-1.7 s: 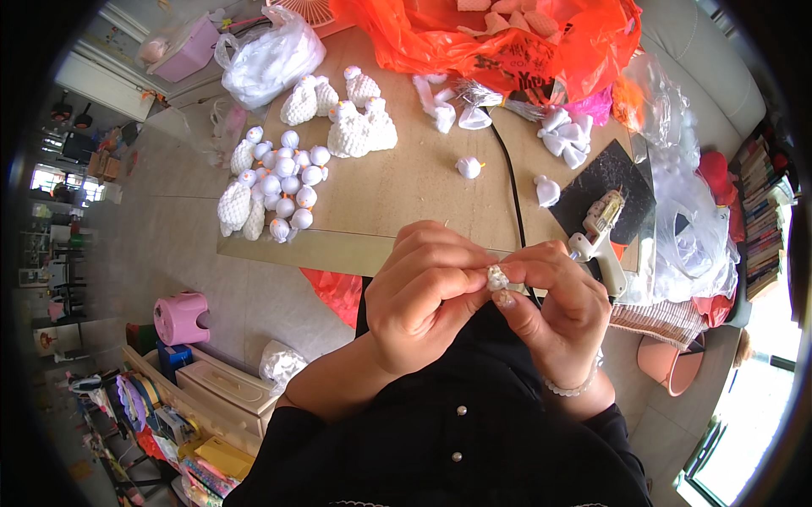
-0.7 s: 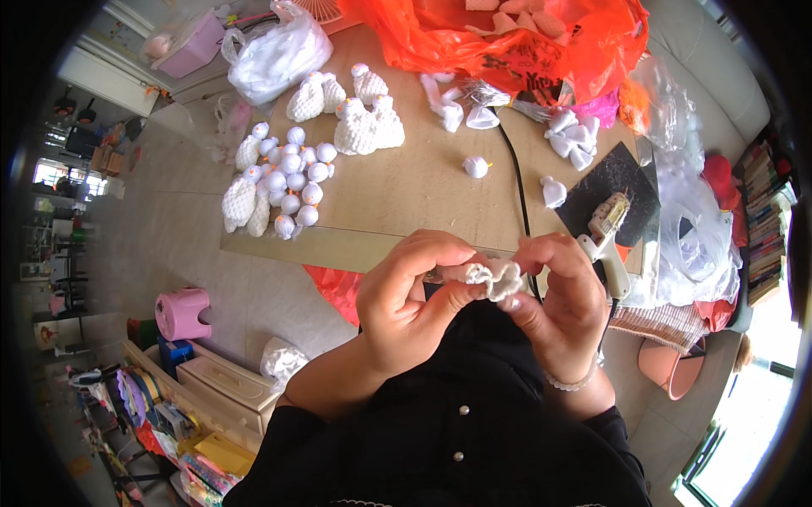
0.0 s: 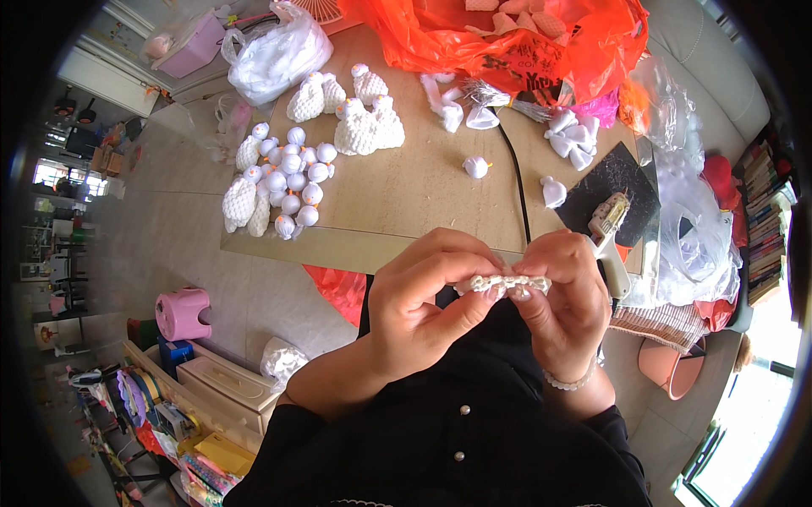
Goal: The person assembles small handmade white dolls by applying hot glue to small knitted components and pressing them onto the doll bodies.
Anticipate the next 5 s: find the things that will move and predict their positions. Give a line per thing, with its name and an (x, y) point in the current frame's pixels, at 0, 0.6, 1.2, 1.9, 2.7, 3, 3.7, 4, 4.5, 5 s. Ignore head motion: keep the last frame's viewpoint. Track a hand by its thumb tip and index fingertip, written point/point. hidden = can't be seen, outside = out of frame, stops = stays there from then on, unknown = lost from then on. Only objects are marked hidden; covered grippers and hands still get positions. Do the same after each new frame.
white knitted doll body: (504, 284) (503, 287) (499, 300) (493, 295) (500, 286) (507, 281) (499, 267) (492, 274) (504, 284) (507, 301)
left hand: (495, 288)/(494, 264) (490, 287)/(493, 273) (489, 296)/(498, 284) (491, 294)/(486, 281) (485, 290)/(493, 277) (493, 293)/(488, 277) (427, 264)/(402, 269) (469, 275)/(470, 256) (493, 292)/(489, 278) (504, 308)/(509, 282)
right hand: (508, 287)/(521, 267) (499, 293)/(513, 281) (496, 296)/(517, 288) (492, 298)/(508, 281) (500, 281)/(518, 269) (501, 282)/(523, 269) (516, 266)/(529, 259) (503, 275)/(516, 266) (506, 279)/(519, 271) (497, 293)/(515, 284)

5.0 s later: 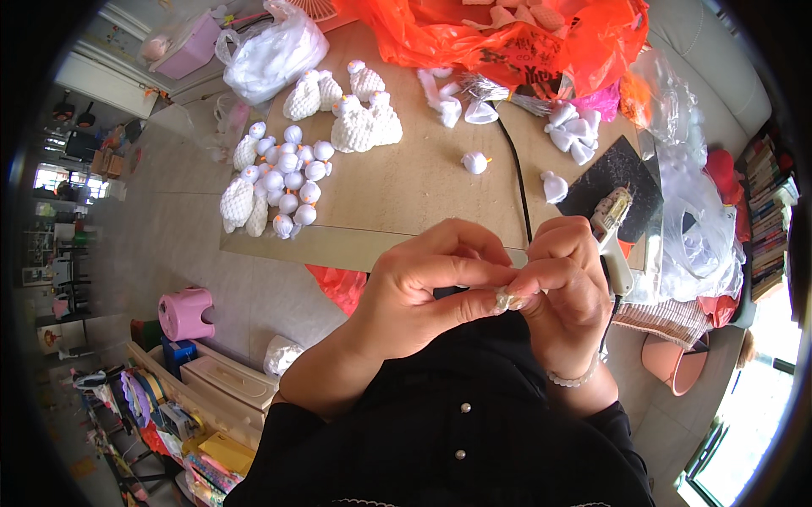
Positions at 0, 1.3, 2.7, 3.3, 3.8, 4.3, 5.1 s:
white knitted doll body: (506, 300) (498, 293) (488, 291) (477, 273) (463, 269) stops
hot glue gun: (609, 224) (609, 224) (609, 224) (608, 226) (601, 334) (573, 329) (562, 323)
left hand: (504, 307)/(509, 280) (486, 298)/(491, 281) (491, 292)/(489, 290) (471, 275)/(484, 258) (460, 277)/(467, 260) (462, 278)/(467, 258) (461, 280)/(470, 253)
right hand: (496, 292)/(515, 283) (501, 299)/(514, 282) (503, 291)/(529, 303) (611, 265)/(625, 238) (595, 386)/(586, 315) (554, 374)/(564, 328) (544, 369)/(558, 327)

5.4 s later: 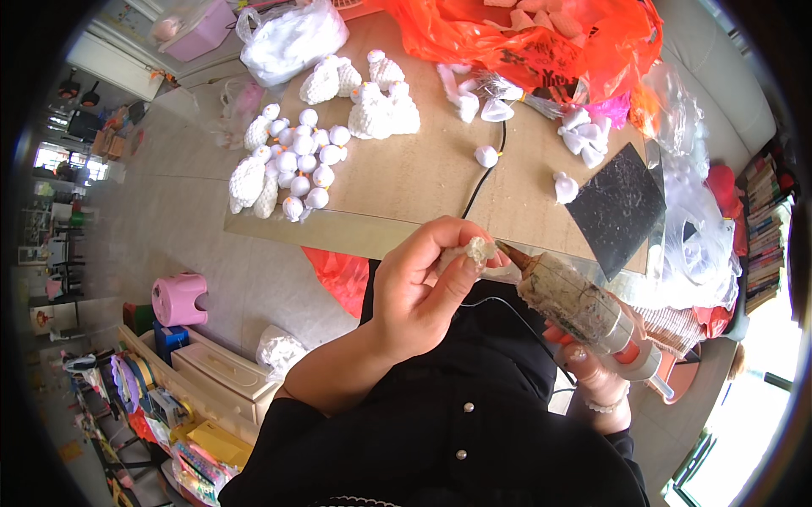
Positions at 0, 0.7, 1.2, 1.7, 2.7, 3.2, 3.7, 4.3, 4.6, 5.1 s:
white knitted doll body: (478, 252) (479, 251) (479, 250) (477, 245) (366, 217) (457, 250) (479, 261) (475, 280) (479, 294) (482, 284)
hot glue gun: (581, 309) (578, 312) (575, 308) (563, 317) (600, 228) stops
white doll head with orange beak: (486, 156) (486, 156) (486, 156) (486, 156) (486, 156) (492, 190) (503, 230) (493, 248) (502, 257) (501, 245)
left hand: (476, 262)/(483, 237) (478, 262)/(486, 243) (475, 260)/(483, 239) (473, 257)/(485, 239) (349, 214)/(371, 197) (448, 254)/(462, 241) (476, 267)/(489, 253) (478, 270)/(490, 261) (479, 276)/(501, 274) (482, 261)/(504, 260)
right hand: (561, 356)/(566, 316) (552, 355)/(565, 322) (555, 346)/(566, 319) (549, 354)/(562, 322) (509, 170)/(500, 135) (512, 206)/(491, 166) (510, 249)/(502, 205) (497, 262)/(494, 237) (505, 266)/(505, 241) (505, 256)/(506, 230)

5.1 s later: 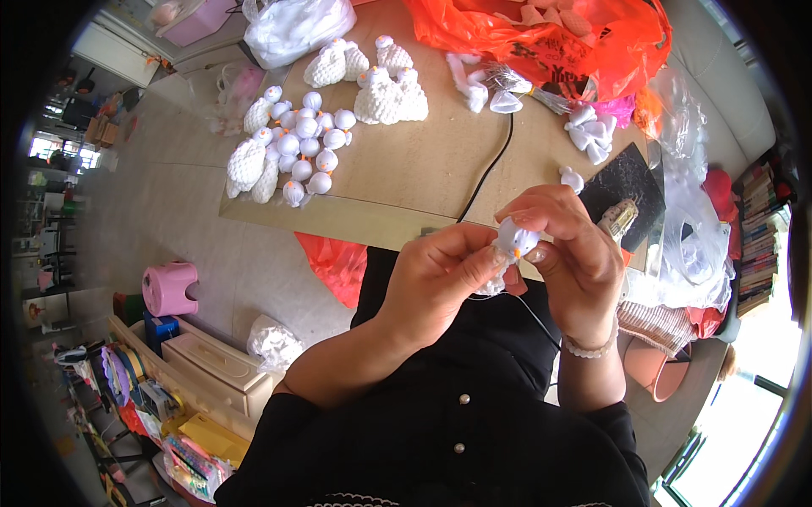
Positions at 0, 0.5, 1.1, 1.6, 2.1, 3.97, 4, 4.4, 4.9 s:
white knitted doll body: (492, 275) (493, 270) (494, 268) (492, 266) (491, 267) (480, 248) stops
left hand: (494, 252)/(514, 252) (491, 244)/(512, 242) (491, 241)/(512, 239) (488, 246)/(502, 238) (485, 256)/(497, 237) (500, 248)/(498, 226) (501, 248)/(499, 225) (497, 244)/(496, 219) (491, 243)/(492, 220)
right hand: (518, 247)/(521, 220) (518, 242)/(522, 208) (528, 234)/(525, 199) (506, 245)/(522, 208) (500, 250)/(520, 218) (508, 270)/(533, 215) (509, 275)/(533, 215) (521, 239)/(530, 208) (515, 250)/(530, 217)

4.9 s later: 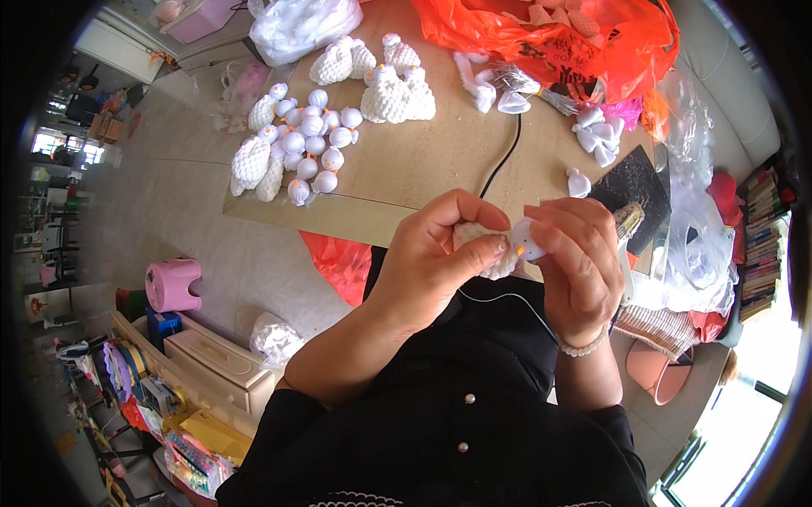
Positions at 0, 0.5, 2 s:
white doll head with orange beak: (528, 240) (541, 226) (531, 220)
left hand: (498, 245)/(499, 222) (508, 259)/(481, 177) (493, 221)/(495, 211)
right hand: (521, 253)/(538, 220) (533, 240)/(552, 205) (533, 240)/(539, 194)

